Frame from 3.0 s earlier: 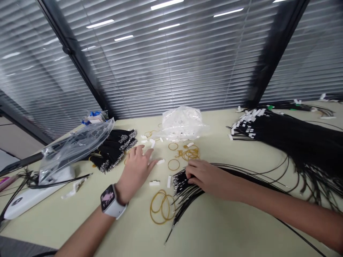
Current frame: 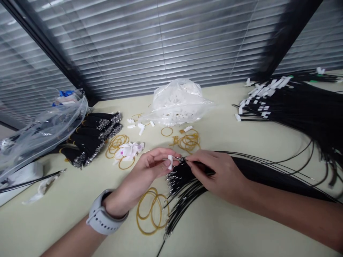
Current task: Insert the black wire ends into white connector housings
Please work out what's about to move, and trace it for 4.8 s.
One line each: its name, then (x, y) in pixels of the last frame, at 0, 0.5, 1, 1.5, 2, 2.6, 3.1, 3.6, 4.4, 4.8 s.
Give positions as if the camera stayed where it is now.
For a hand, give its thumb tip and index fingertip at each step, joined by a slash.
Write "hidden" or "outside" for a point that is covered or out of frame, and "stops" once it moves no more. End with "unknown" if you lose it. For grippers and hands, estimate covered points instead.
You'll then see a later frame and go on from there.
white connector housing: (170, 162) (170, 166) (173, 169) (174, 172) (176, 170) (175, 168) (172, 166) (173, 167) (176, 172) (176, 169)
left hand: (174, 161)/(176, 155) (174, 163)/(178, 158) (178, 166)/(179, 160) (179, 169)/(180, 161) (180, 165)/(179, 156) (178, 163)/(179, 155) (177, 162)/(177, 155) (177, 163)/(177, 156) (183, 169)/(181, 160) (183, 164)/(180, 157)
right hand: (194, 164)/(188, 163) (194, 166)/(187, 163) (193, 168)/(189, 165) (193, 170)/(190, 170) (194, 164)/(189, 163) (199, 159)/(194, 158) (199, 166)/(189, 163) (198, 169)/(187, 163) (200, 173)/(187, 166) (198, 173)/(189, 171)

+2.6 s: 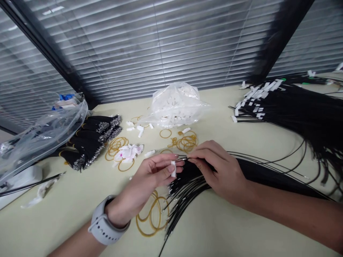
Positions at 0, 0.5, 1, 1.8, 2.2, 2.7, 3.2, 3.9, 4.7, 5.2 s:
white connector housing: (174, 168) (171, 167) (171, 168) (174, 173) (174, 170) (179, 174) (171, 164) (168, 166) (172, 170) (173, 172)
left hand: (176, 164)/(178, 157) (175, 162)/(175, 156) (175, 163)/(176, 157) (181, 169)/(180, 161) (181, 165)/(178, 158) (186, 168)/(185, 161) (176, 159)/(175, 153) (173, 159)/(173, 155) (177, 164)/(177, 159) (179, 166)/(181, 161)
right hand: (196, 160)/(191, 158) (196, 167)/(186, 164) (196, 169)/(185, 164) (197, 173)/(185, 167) (195, 173)/(187, 171) (197, 175)/(190, 179) (194, 158)/(188, 156) (188, 170)/(177, 174) (193, 165)/(188, 170) (193, 167)/(190, 173)

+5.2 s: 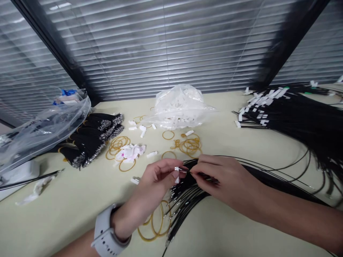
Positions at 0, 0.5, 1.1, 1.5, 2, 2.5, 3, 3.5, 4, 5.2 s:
white connector housing: (177, 174) (179, 176) (179, 175) (173, 165) (174, 167) (176, 171) (178, 173) (180, 175) (179, 175) (184, 180)
black wires with metal tips: (249, 163) (251, 163) (252, 163) (250, 166) (249, 169) (251, 173) (254, 171) stops
left hand: (183, 169)/(185, 164) (186, 173)/(187, 169) (186, 171)/(184, 159) (174, 164)/(181, 156) (177, 169)/(177, 169) (184, 174)/(183, 175) (185, 175)/(181, 175) (187, 178)/(183, 178) (186, 179)/(182, 177) (195, 188)/(189, 181)
right hand: (198, 171)/(194, 177) (198, 175)/(198, 182) (198, 170)/(192, 174) (205, 208)/(193, 208) (196, 188)/(193, 193) (198, 178)/(193, 177) (197, 178)/(198, 180) (203, 176)/(203, 178) (206, 175)/(206, 177) (202, 184)/(197, 183)

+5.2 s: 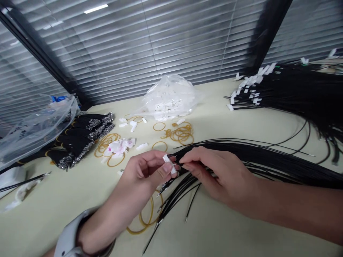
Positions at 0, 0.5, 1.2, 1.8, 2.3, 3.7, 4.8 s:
white connector housing: (169, 164) (174, 169) (160, 159) (164, 162) (165, 164) (169, 167) (171, 169)
left hand: (181, 170)/(176, 165) (181, 165)/(177, 166) (165, 157)/(165, 158) (172, 159)/(170, 164) (171, 161)/(172, 167) (175, 165)/(172, 170) (177, 168)/(177, 169)
right hand: (189, 166)/(183, 165) (188, 171)/(180, 173) (184, 166)/(181, 169) (188, 167)/(176, 164) (192, 169)/(183, 170) (195, 177)/(188, 175) (197, 178)/(184, 177)

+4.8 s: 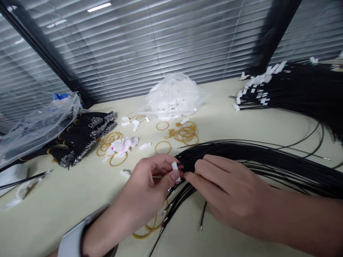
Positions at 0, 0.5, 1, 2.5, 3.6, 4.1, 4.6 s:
white connector housing: (176, 171) (174, 165) (173, 164) (178, 168) hidden (244, 36) (272, 4)
black wires with metal tips: (255, 142) (258, 148) (260, 146) (268, 146) (312, 141) hidden hidden
black wire with metal tip: (255, 170) (266, 171) (264, 165) (272, 167) (312, 143) hidden hidden
left hand: (182, 170)/(182, 170) (184, 166)/(180, 164) (181, 165)/(179, 164) (187, 168)/(183, 167) (225, 186)/(186, 140) (261, 177)/(230, 137) (283, 176)/(210, 108)
right hand: (204, 181)/(189, 179) (197, 172)/(186, 170) (197, 173)/(181, 168) (197, 179)/(183, 166) (194, 123)/(197, 133) unknown

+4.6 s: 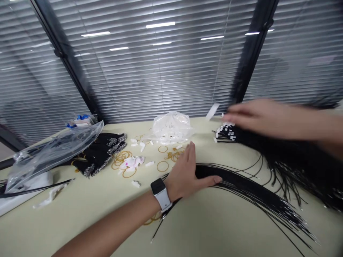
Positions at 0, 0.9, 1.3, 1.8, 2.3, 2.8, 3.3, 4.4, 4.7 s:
white connector housing: hidden (162, 163) (162, 166) stops
black wire with metal tip: hidden (223, 176) (220, 172) (212, 170) stops
left hand: (220, 180)/(195, 143) (167, 163)/(168, 164) (167, 169)/(167, 168) (171, 172)/(169, 171) (169, 170)/(169, 168) stops
right hand: (223, 118)/(226, 121) (179, 182)/(180, 189) (181, 170)/(180, 175) (184, 170)/(186, 173) (186, 169)/(187, 171) (186, 169)/(188, 172) (185, 168)/(188, 172) (186, 171)/(188, 173) (185, 171)/(187, 175)

